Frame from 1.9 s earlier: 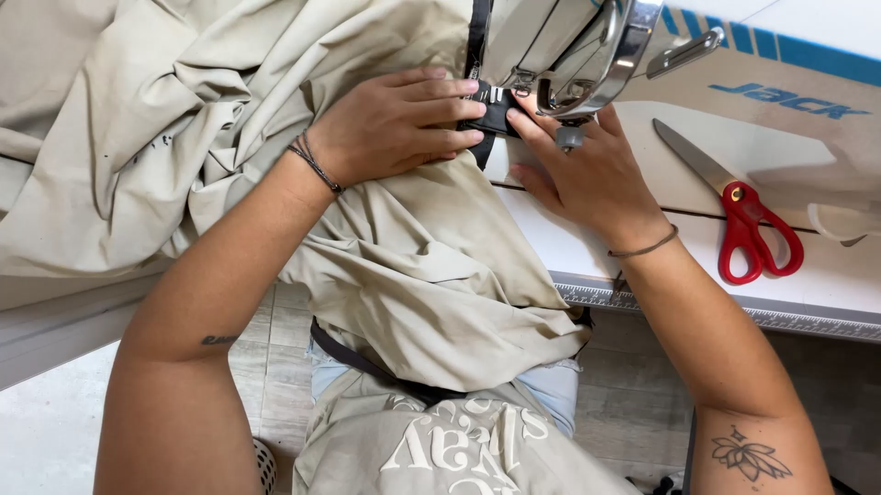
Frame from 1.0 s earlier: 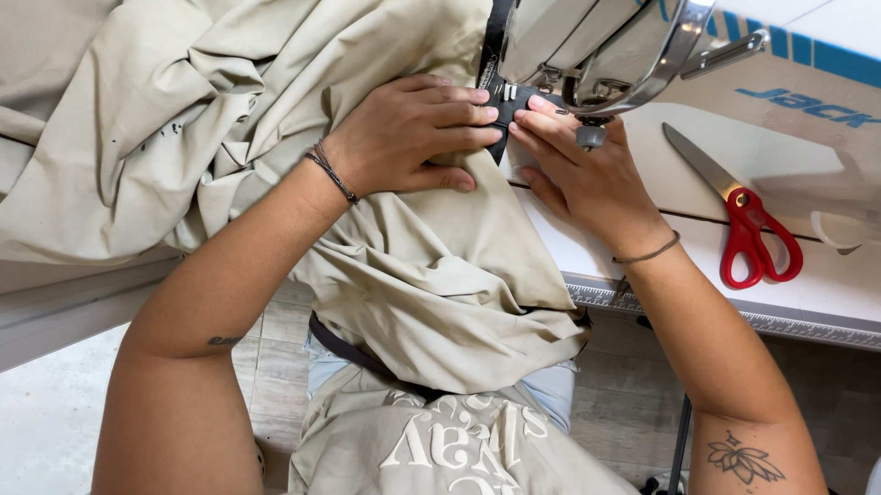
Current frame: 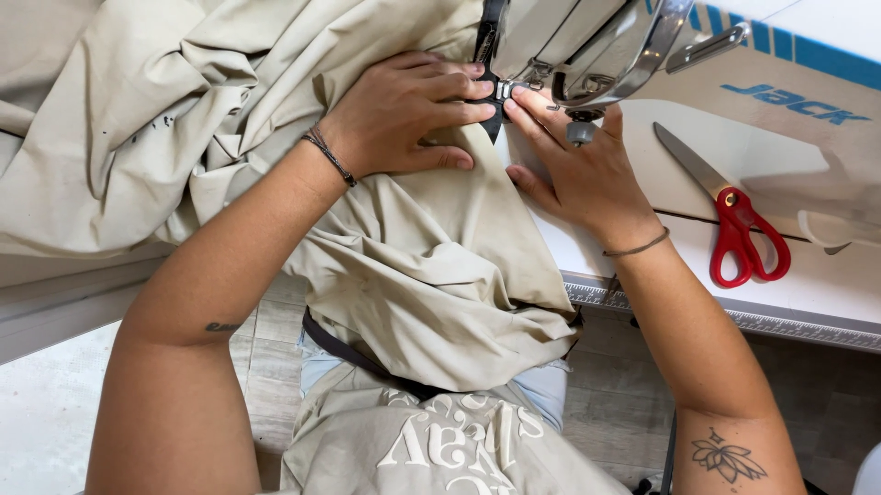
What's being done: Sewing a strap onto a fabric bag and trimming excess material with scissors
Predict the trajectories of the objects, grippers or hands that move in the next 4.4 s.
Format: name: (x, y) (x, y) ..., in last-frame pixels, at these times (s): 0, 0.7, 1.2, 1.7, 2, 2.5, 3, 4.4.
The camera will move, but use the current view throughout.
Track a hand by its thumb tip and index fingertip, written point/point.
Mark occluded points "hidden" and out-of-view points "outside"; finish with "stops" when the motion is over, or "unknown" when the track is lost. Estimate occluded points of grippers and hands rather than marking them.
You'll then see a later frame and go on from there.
beige fabric bag with black trim and tabs: (282, 138) (288, 132) (282, 121) (282, 126) (281, 127) (276, 130) (237, 151) (213, 173)
white sewing machine reverse lever: (830, 228) (830, 228) (814, 225) (800, 221) (800, 222) (826, 230) stops
left hand: (479, 166)/(488, 117) (479, 149)/(489, 103) (479, 141)/(489, 97) (480, 148)/(490, 101) (480, 156)/(484, 113) (478, 150)/(487, 101) (398, 373)/(417, 266) (111, 354)/(68, 362)
right hand: (512, 165)/(511, 102) (515, 165)/(511, 101) (806, 203)/(796, 206) (760, 247)/(800, 218) (745, 247)/(812, 220) (562, 300)/(580, 293) (453, 446)/(485, 435) (460, 383)/(486, 397)

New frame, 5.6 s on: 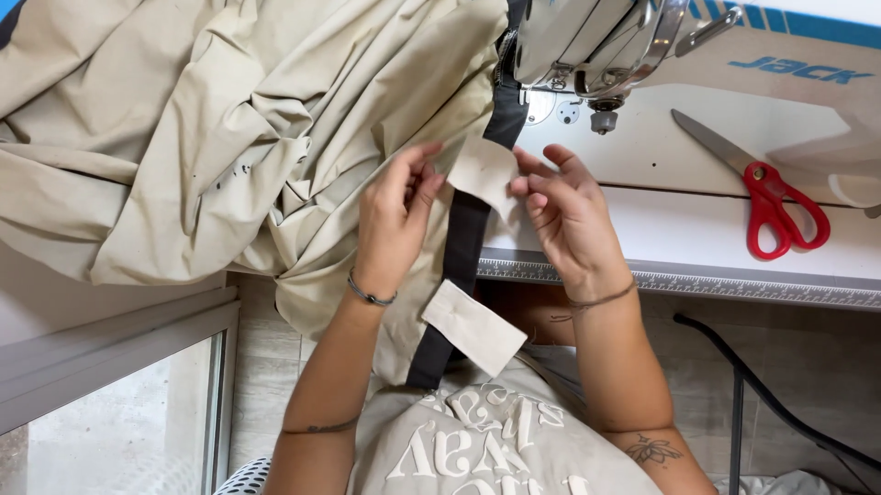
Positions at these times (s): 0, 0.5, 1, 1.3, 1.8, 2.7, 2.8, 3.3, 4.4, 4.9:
left hand: (436, 172)/(435, 141) (461, 215)/(461, 211) (508, 231)/(505, 178) (512, 228)/(503, 172) (508, 225)/(513, 195) (504, 233)/(509, 204) (512, 256)/(511, 201) (508, 253)/(508, 192) (500, 217)/(507, 170) (504, 202)/(513, 153)
right hand: (532, 181)/(546, 152) (542, 199)/(563, 188) (556, 181)/(566, 173) (533, 208)/(530, 198) (513, 246)/(508, 205) (511, 264)/(510, 215) (509, 265)/(505, 218) (504, 265)/(503, 212) (494, 267)/(501, 192) (499, 258)/(504, 177)

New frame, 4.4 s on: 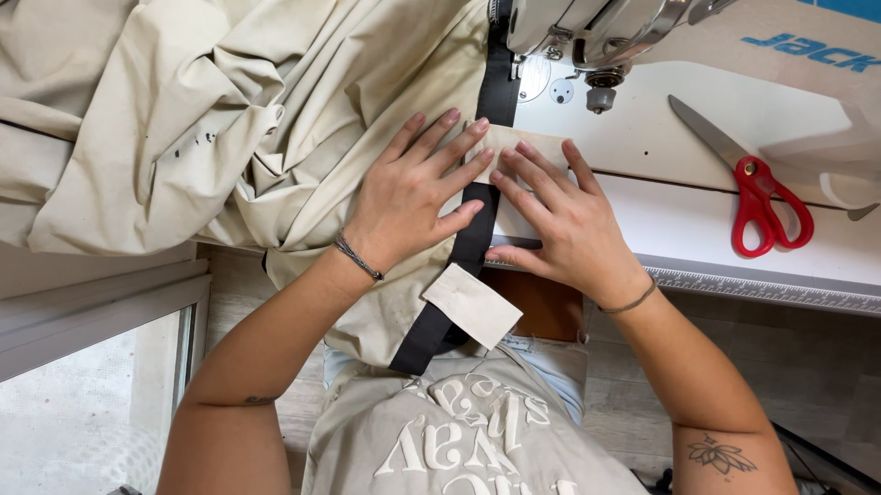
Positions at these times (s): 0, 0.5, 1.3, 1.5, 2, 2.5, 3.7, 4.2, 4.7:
left hand: (486, 200)/(496, 150) (490, 184)/(504, 131) (491, 157)/(502, 112) (492, 153)/(503, 107) (492, 147)/(506, 98) (491, 147)/(506, 96) (503, 152)/(502, 101) (503, 142)/(501, 94) (504, 133)/(506, 85)
right hand: (476, 253)/(488, 173) (482, 243)/(492, 157) (497, 227)/(505, 131) (501, 224)/(506, 128) (503, 221)/(503, 122) (499, 219)/(505, 123) (505, 187)/(515, 120) (505, 192)/(515, 112) (505, 188)/(519, 102)

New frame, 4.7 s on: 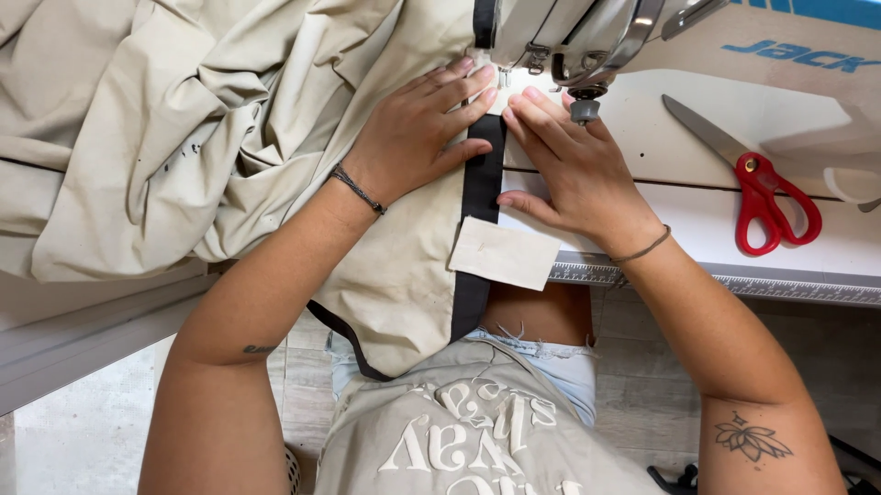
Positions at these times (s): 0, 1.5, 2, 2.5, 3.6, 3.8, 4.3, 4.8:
beige fabric bag with black trim and tabs: (248, 148) (254, 131) (253, 132) (252, 135) (241, 137) stops
white sewing machine reverse lever: (852, 186) hidden (828, 184) (853, 178) (846, 183) stops
left hand: (494, 144)/(493, 96) (486, 113)/(488, 71) (481, 87)/(486, 68) (484, 92)/(486, 69) (458, 254)/(468, 192) (456, 254)/(476, 208) (459, 252)/(477, 207) (470, 220)/(478, 192)
right hand: (497, 199)/(507, 112) (762, 182)/(772, 160) (792, 209)/(797, 180) (756, 220)/(866, 185) (501, 236)/(496, 216) (499, 240)/(483, 222) (498, 260)/(482, 229) (486, 270)/(482, 226)

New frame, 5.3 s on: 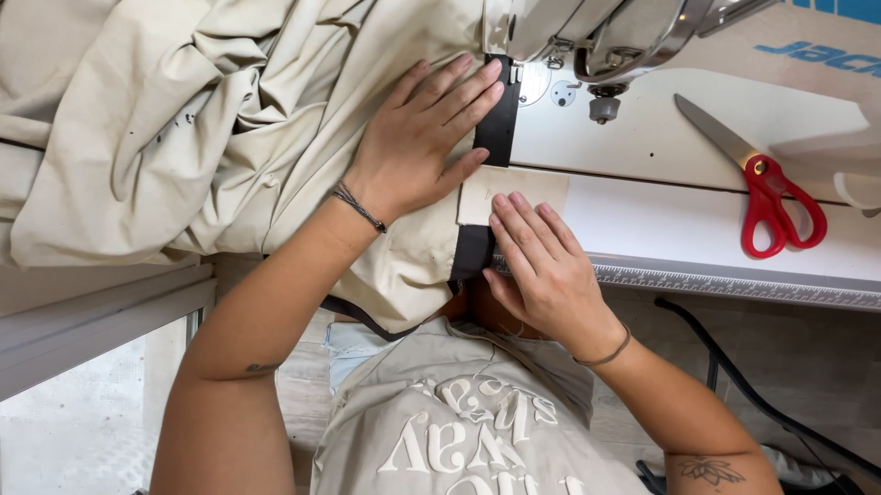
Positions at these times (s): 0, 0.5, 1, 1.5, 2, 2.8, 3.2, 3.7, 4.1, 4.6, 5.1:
beige fabric bag with black trim and tabs: (245, 127) (247, 125) (243, 118) (244, 111) stops
white sewing machine reverse lever: (859, 190) (859, 190) (859, 190) (859, 190) (859, 190) (859, 190) (859, 190) (859, 190) (854, 188) (832, 188) (847, 189)
left hand: (491, 149)/(503, 86) (494, 139)/(507, 73) (493, 113)/(503, 55) (496, 92)/(504, 33) (508, 122)/(507, 17) (492, 158)/(493, 117) (492, 147)/(494, 109) (495, 137)/(499, 98) (494, 131)/(500, 93) (495, 134)/(500, 101) (493, 143)/(495, 110)
right hand: (485, 264)/(489, 215) (479, 252)/(492, 204) (481, 230)/(499, 175) (484, 218)/(501, 154) (486, 212)/(503, 143) (483, 208)/(510, 142) (484, 201)/(510, 135) (496, 198)/(520, 127) (824, 185)/(873, 173) (777, 214)/(843, 174) (768, 213)/(878, 184)

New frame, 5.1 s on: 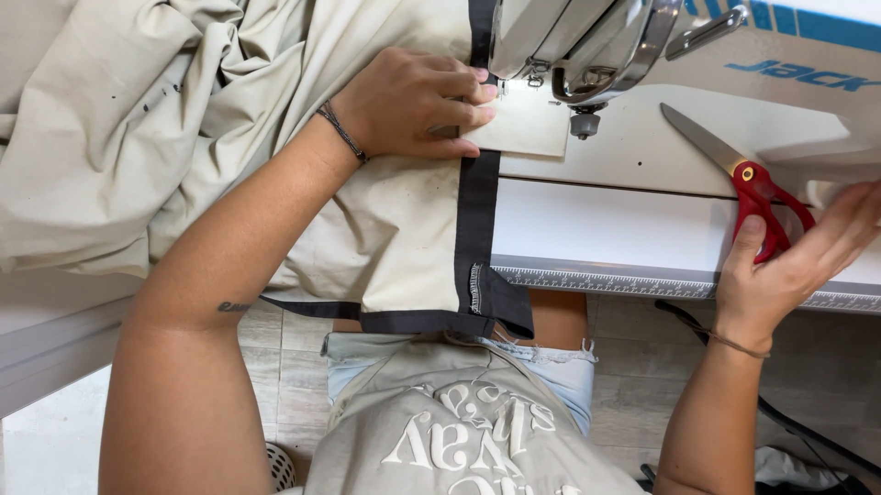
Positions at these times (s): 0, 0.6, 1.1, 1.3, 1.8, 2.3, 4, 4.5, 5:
left hand: (481, 155)/(483, 123) (480, 149)/(487, 111) (477, 184)/(486, 115) (475, 199)/(489, 132) (471, 203)/(488, 136) (475, 184)/(488, 120) (470, 148)/(490, 89) (477, 144)/(488, 84) (473, 141)/(491, 83)
right hand: (756, 219)/(863, 189) (468, 212)/(492, 152) (467, 224)/(514, 158) (467, 227)/(514, 157) (468, 220)/(506, 164) (473, 203)/(505, 131) (807, 215)/(849, 201) (797, 216)/(847, 199) (799, 216)/(794, 202)

